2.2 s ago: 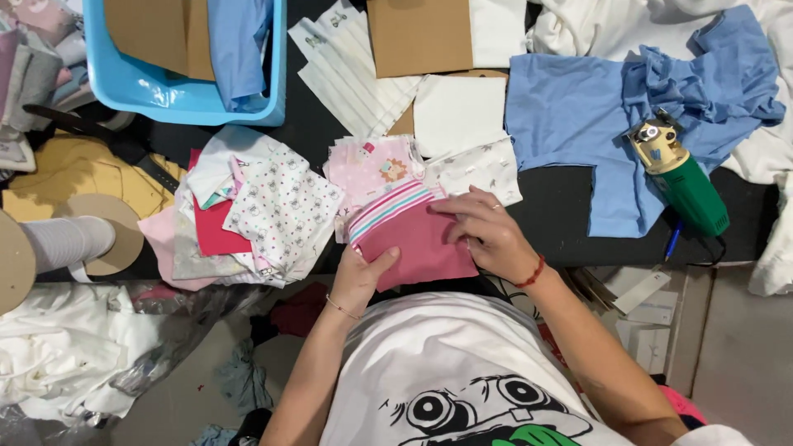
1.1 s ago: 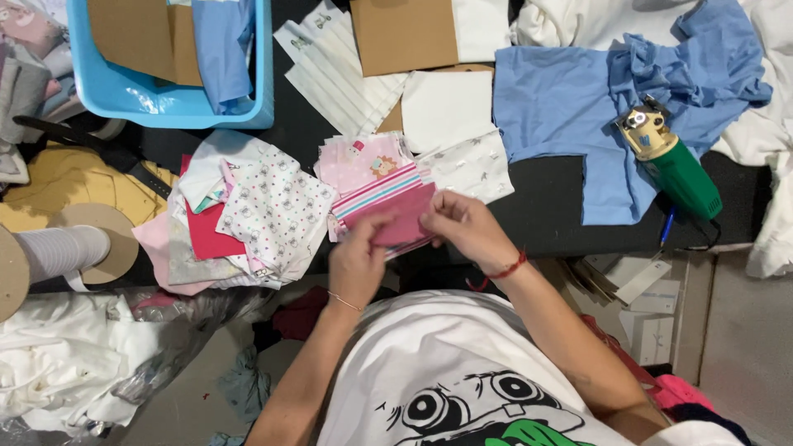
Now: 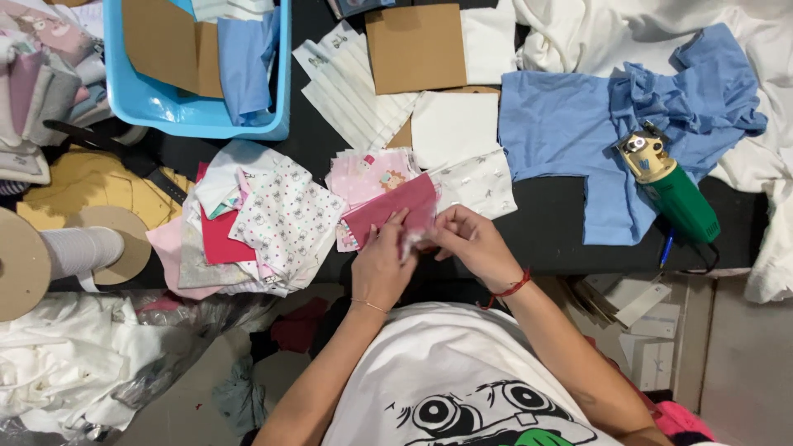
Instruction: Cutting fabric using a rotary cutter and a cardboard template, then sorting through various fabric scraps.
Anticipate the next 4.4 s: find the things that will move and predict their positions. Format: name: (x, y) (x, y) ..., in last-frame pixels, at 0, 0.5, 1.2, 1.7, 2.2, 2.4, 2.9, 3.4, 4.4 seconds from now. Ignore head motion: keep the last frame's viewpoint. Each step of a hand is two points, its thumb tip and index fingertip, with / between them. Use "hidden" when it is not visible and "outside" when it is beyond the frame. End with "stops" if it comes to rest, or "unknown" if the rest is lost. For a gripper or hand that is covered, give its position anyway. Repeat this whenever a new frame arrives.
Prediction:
bundle of pink and patterned fabric squares: (390, 211) (386, 244) (390, 206) outside outside outside stops
bunch of floral, red and white fabric scraps: (266, 214) (266, 214) (266, 214) (266, 214) (266, 214) (266, 214) (266, 214) (271, 213) (284, 205)
left hand: (410, 254)/(401, 238) (378, 260)/(364, 209) (331, 209)/(325, 181) (268, 255)/(266, 232) (276, 275)/(283, 272) (282, 284)/(288, 282) (248, 306)/(251, 307) (194, 306)/(197, 300) (247, 271)/(241, 249)
right hand: (427, 229)/(432, 229) (412, 236)/(402, 181) (403, 206)/(394, 195) outside (343, 3)/outside (369, 15)/outside (313, 195)/(308, 183) (253, 245)/(251, 211) (277, 212)/(286, 216)

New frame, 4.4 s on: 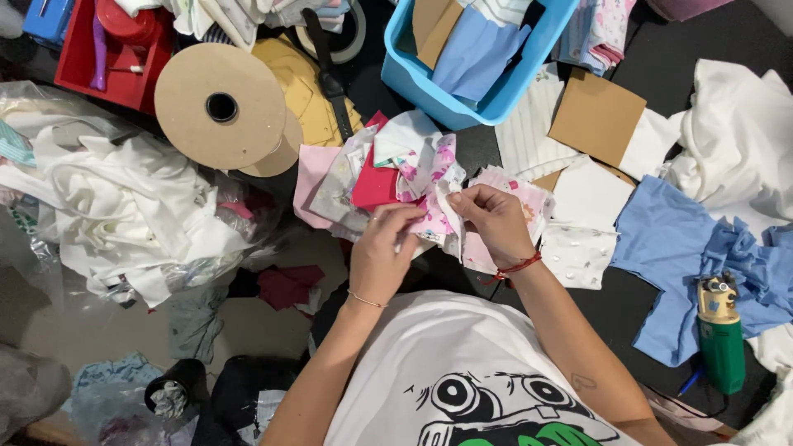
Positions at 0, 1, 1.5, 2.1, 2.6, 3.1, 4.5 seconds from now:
bunch of floral, red and white fabric scraps: (421, 186) (396, 170) (437, 167) (449, 174) (446, 186) (458, 190) (409, 166)
left hand: (414, 234)/(424, 214) (332, 235)/(310, 220) (343, 210)/(337, 208) (308, 216)/(307, 213) (356, 212)/(347, 207) (329, 208)/(310, 202) (444, 235)/(435, 223)
right hand: (452, 195)/(453, 202) (412, 213)/(412, 181) (449, 195)/(448, 170) (457, 186)/(467, 182) (465, 195)/(470, 189) (471, 198)/(475, 192) (444, 185)/(435, 188)

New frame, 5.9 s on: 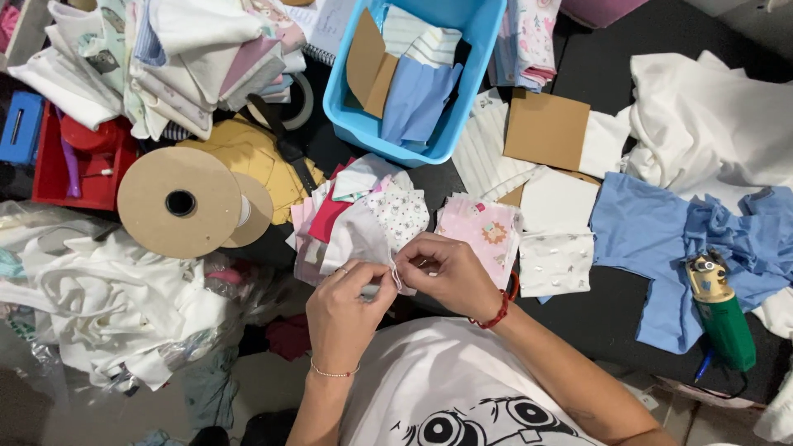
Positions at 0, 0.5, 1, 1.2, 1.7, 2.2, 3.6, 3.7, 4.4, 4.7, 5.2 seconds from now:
pink striped fabric piece: (399, 275) (399, 277) (400, 276) (402, 281) (390, 273) (362, 245) (409, 285) (395, 263) (383, 237) stops
left hand: (387, 275)/(388, 279) (386, 273)/(386, 280) (388, 271)/(384, 272) (396, 274)/(388, 275) (379, 277)/(378, 277) (291, 309)/(296, 299) (389, 315)/(391, 292) (369, 276)/(373, 242) (350, 239)/(319, 216) (346, 288)/(338, 284) (354, 285)/(353, 290)
right hand: (397, 270)/(397, 267) (395, 268)/(395, 266) (395, 268)/(396, 261) (394, 266)/(395, 268) (401, 256)/(398, 261) (460, 253)/(462, 258) (447, 270)/(439, 261) (431, 239)/(432, 239) (417, 200)/(422, 192) (466, 229)/(462, 225) (457, 268)/(470, 269)

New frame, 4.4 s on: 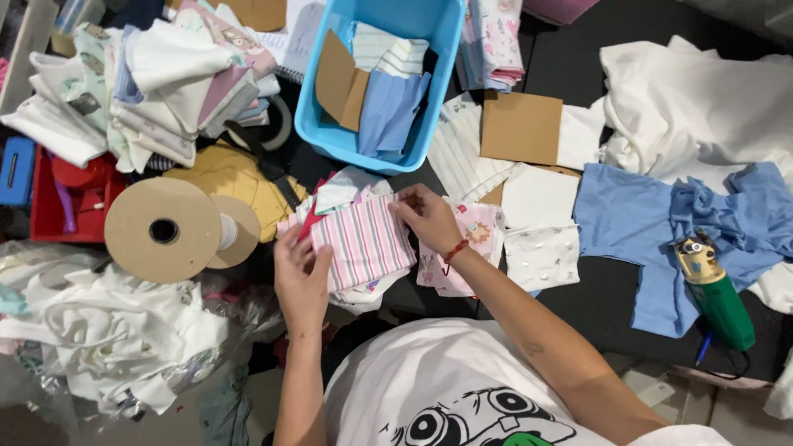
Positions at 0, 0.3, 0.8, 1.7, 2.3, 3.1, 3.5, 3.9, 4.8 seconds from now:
bunch of floral, red and white fabric scraps: (347, 198) (347, 198) (347, 198) (347, 198) (347, 198) (347, 198) (347, 198) (312, 261) (329, 256)
pink striped fabric piece: (363, 243) (364, 243) (364, 245) (423, 256) (439, 271) (413, 242) (443, 225) (374, 249) (398, 271)
left hand: (328, 248)/(298, 228) (331, 295)/(324, 292) (339, 292)/(340, 297) (411, 306)/(415, 300) (415, 287)/(408, 259) (334, 287)/(325, 278) (330, 296)/(319, 283) (345, 288)/(331, 281) (322, 277)/(321, 264)
right hand: (394, 205)/(400, 197) (443, 229)/(440, 226) (440, 268)/(452, 268) (432, 289)/(439, 236) (452, 257)/(459, 245) (429, 227)/(433, 220) (462, 217)/(469, 206) (385, 279)/(386, 264) (384, 234)/(386, 245)

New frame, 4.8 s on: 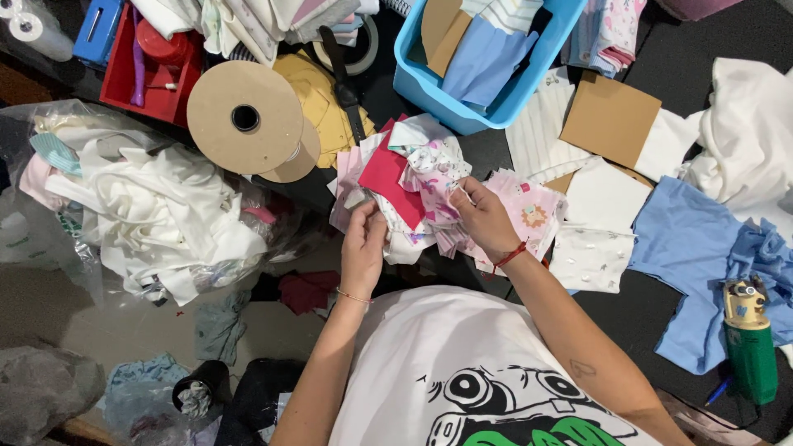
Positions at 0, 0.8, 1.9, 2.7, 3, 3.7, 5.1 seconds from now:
bunch of floral, red and white fabric scraps: (428, 183) (416, 171) (463, 180) (465, 180) (467, 180) (467, 182) (430, 134)
pink striped fabric piece: (456, 229) hidden hidden hidden hidden hidden (473, 231)
grey cartoon-print fabric piece: hidden (369, 185) (394, 168) (395, 165) (396, 167) (396, 168) (444, 187)
left hand: (379, 216)/(377, 203) (441, 235)/(418, 198) (401, 208)/(397, 201) (411, 204)/(399, 196) (394, 204)/(397, 206) (396, 203)/(396, 203) (411, 194)/(401, 207)
right hand: (453, 189)/(450, 200) (398, 217)/(434, 175) (473, 183)/(478, 176) (474, 184)/(478, 179) (474, 183)/(479, 181) (474, 183)/(481, 184) (491, 173)/(493, 166)

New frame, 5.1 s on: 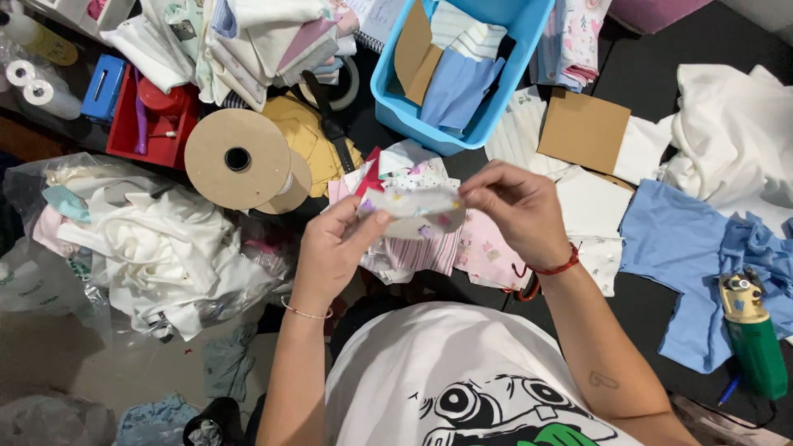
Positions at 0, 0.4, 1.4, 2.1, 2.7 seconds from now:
grey cartoon-print fabric piece: (415, 211) (424, 186) (413, 221) stops
left hand: (388, 219)/(380, 231) (374, 182)/(383, 186) (385, 234)/(380, 219) (379, 247)/(349, 225) (385, 270)/(376, 270)
right hand: (460, 194)/(462, 188) (465, 150)/(471, 141) (432, 185)/(430, 177) (452, 201)/(456, 189) (452, 226)/(464, 218)

